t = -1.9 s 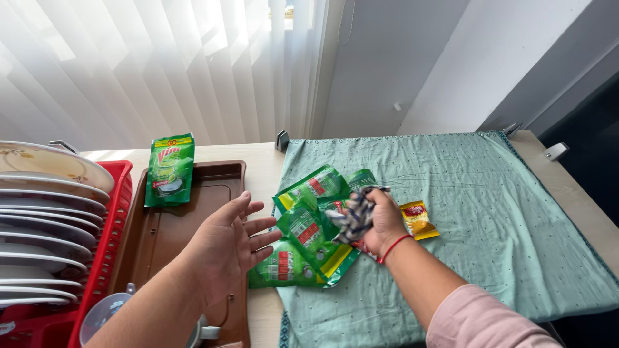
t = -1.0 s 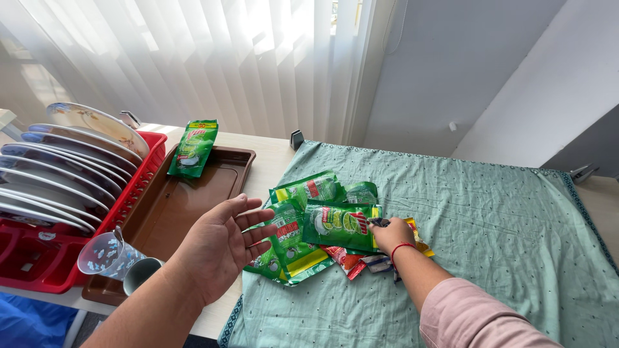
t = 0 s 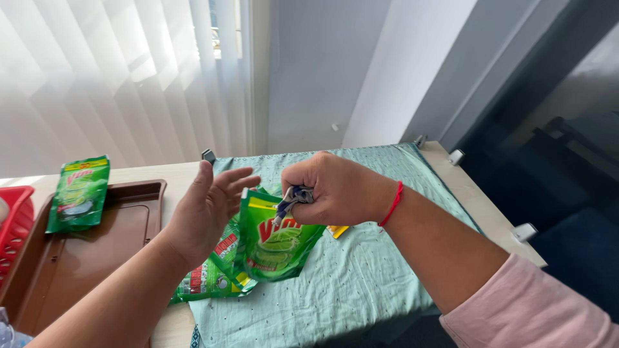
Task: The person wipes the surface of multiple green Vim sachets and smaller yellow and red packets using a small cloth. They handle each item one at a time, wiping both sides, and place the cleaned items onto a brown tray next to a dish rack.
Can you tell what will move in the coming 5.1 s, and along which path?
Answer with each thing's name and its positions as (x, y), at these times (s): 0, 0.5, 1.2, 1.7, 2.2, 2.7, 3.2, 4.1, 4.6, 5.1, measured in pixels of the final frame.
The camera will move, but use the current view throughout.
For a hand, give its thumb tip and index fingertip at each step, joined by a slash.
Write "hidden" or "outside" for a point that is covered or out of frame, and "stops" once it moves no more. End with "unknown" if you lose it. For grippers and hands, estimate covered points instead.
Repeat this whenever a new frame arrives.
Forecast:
blue and white striped cloth: (294, 200) (278, 161) (277, 69) (194, 136) (196, 122) (152, 209) (176, 147) (224, 128) (148, 142) (218, 128)
green Vim sachet: (276, 237) (262, 241) (233, 206) (238, 213) (244, 205) (211, 170) (207, 176) (196, 161) (212, 185) (209, 176)
left hand: (203, 158)/(257, 169) (200, 169)/(299, 201) (163, 138)/(259, 145) (169, 140)/(248, 149) (183, 142)/(248, 145) (145, 119)/(213, 122) (144, 113)/(215, 112) (128, 100)/(205, 90) (115, 105)/(217, 109) (151, 116)/(213, 110)
right hand: (291, 216)/(302, 207) (272, 179)/(267, 176) (278, 87)/(279, 41) (232, 151)/(196, 129) (222, 134)/(193, 113) (195, 241)/(154, 228) (219, 161)/(188, 148) (247, 145)/(243, 130) (177, 159)/(158, 146) (244, 140)/(232, 122)

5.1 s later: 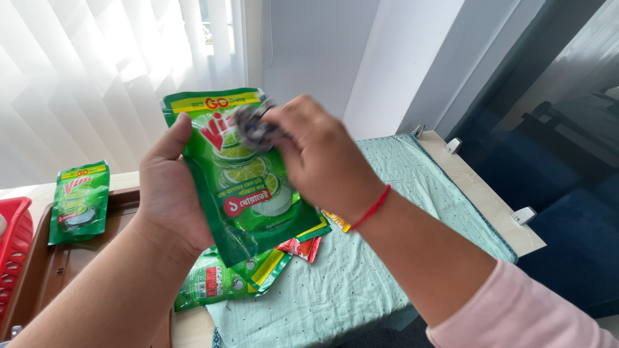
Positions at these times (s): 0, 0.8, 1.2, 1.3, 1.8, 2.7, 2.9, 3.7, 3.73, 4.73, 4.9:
blue and white striped cloth: (253, 126) hidden hidden hidden hidden (36, 238) (15, 238) (15, 236) (16, 236) (81, 222) (106, 220)
green Vim sachet: (240, 174) (233, 210) (253, 233) (258, 238) (252, 224) (144, 145) (140, 156) (146, 177) (146, 178) (142, 189) (142, 189)
left hand: (186, 115)/(244, 108) (184, 154)/(240, 148) (207, 175)/(257, 178) (210, 178)/(258, 182) (211, 185)/(238, 184) (49, 230)/(50, 201) (22, 234)/(28, 205) (21, 232)/(28, 207) (22, 232)/(29, 206) (83, 222)/(92, 192) (108, 216)/(111, 188)
right hand: (278, 137)/(267, 119) (263, 185)/(249, 183) (280, 207)/(263, 201) (285, 212)/(268, 205) (272, 217)/(265, 189) (157, 146)/(166, 132) (151, 157)/(160, 142) (153, 179)/(159, 164) (154, 180)/(160, 165) (186, 204)/(194, 185) (171, 203)/(165, 190)

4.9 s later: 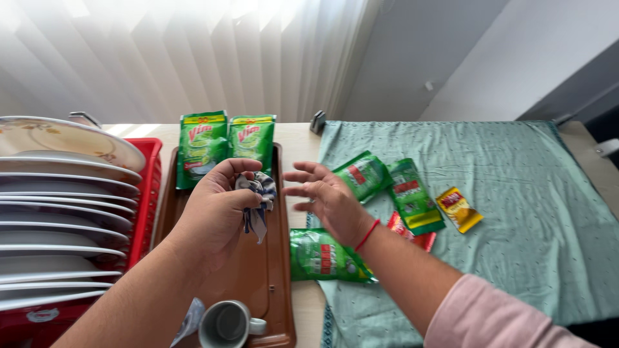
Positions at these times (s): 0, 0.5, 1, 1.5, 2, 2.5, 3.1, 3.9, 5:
blue and white striped cloth: (256, 198) (386, 208) (429, 217) hidden hidden hidden (507, 182) (550, 176) (534, 127)
green Vim sachet: (413, 196) (413, 196) (413, 196) (413, 196) (419, 193) (428, 181) (486, 180) (468, 212) (497, 203)
left hand: (260, 195)/(259, 164) (372, 205)/(367, 176) (372, 244)/(356, 213) (341, 270)/(325, 243) (374, 241)/(359, 218) (411, 222)/(394, 204) (422, 207)/(415, 190) (438, 201)/(461, 201) (453, 151)/(538, 168)
right hand: (308, 184)/(293, 165) (381, 207)/(371, 188) (448, 176)/(426, 196) (423, 221)/(417, 211) (425, 232)/(424, 227) (445, 202)/(447, 203) (510, 154)/(500, 162) (542, 151)/(533, 151) (559, 123)/(554, 103)

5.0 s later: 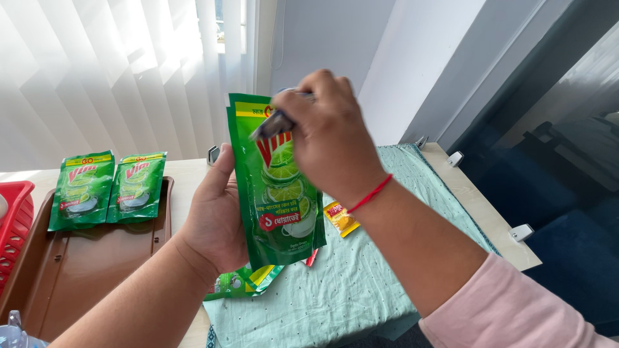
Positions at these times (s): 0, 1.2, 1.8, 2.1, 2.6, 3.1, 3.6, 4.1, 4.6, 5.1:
blue and white striped cloth: (277, 122) (244, 160) (258, 118) (225, 212) (293, 105) (257, 185) (262, 187) (266, 136) (230, 201) (295, 191)
green Vim sachet: (279, 182) (272, 182) (271, 174) (240, 150) (269, 166) (206, 131) (206, 133) (248, 157) (212, 149) (191, 163)
left hand: (227, 142)/(298, 153) (227, 139)/(292, 152) (218, 128)/(291, 141) (181, 114)/(260, 120) (211, 118)/(291, 129) (143, 108)/(226, 95) (143, 101)/(219, 85) (189, 120)/(275, 112) (146, 115)/(233, 110) (127, 136)/(211, 124)
right hand: (296, 119)/(277, 104) (261, 171)/(243, 133) (268, 129)/(254, 104) (262, 234)/(240, 220) (309, 105)/(297, 84) (283, 220)/(265, 188) (290, 207)/(272, 182) (283, 134)/(266, 109) (265, 224)/(249, 205) (308, 186)/(302, 179)

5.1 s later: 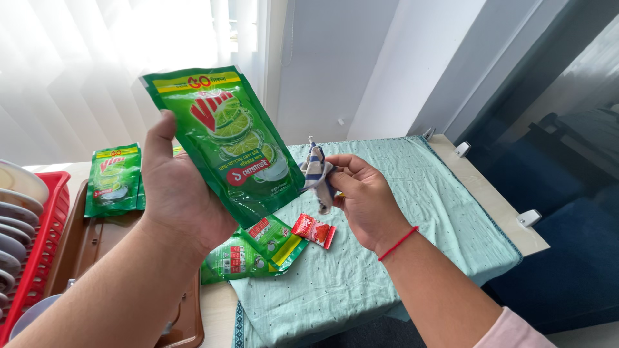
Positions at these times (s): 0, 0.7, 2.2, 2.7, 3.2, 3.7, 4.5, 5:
blue and white striped cloth: (317, 174) (341, 197) (133, 229) (64, 229) (55, 223) (59, 225) (71, 227) (97, 222)
green Vim sachet: (224, 145) (274, 174) (196, 169) (141, 180) (114, 183) (103, 180) (107, 187) (107, 187)
left hand: (172, 117)/(243, 108) (235, 148)/(283, 134) (117, 165)/(131, 167) (39, 189)/(51, 193) (28, 186)/(38, 191) (48, 194)/(47, 193) (59, 198)/(59, 195) (85, 200)/(82, 188)
right hand: (330, 169)/(323, 163) (326, 210)/(309, 188) (216, 170)/(223, 148) (151, 184)/(164, 165) (125, 194)/(141, 169) (114, 184)/(118, 177) (119, 188)/(137, 180) (226, 206)/(237, 198)

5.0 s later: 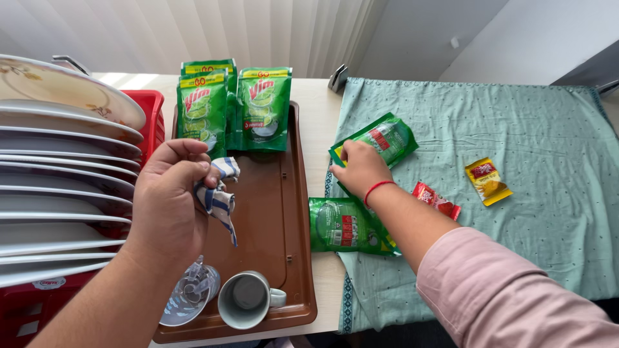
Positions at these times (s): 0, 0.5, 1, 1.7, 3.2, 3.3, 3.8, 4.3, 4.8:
blue and white striped cloth: (219, 193) (217, 221) (196, 232) (261, 207) outside outside outside outside outside
green Vim sachet: (379, 141) (379, 141) (381, 145) (390, 132) (608, 212) outside outside outside (567, 180)
left hand: (204, 164)/(200, 148) (205, 191)/(200, 173) (182, 207)/(177, 188) (257, 203)/(248, 159) (570, 152)/(586, 173) outside outside outside (597, 105)/outside
right hand: (332, 166)/(345, 158) (335, 174)/(344, 164) (348, 171)/(351, 164) (419, 120)/(419, 121) outside outside outside outside outside

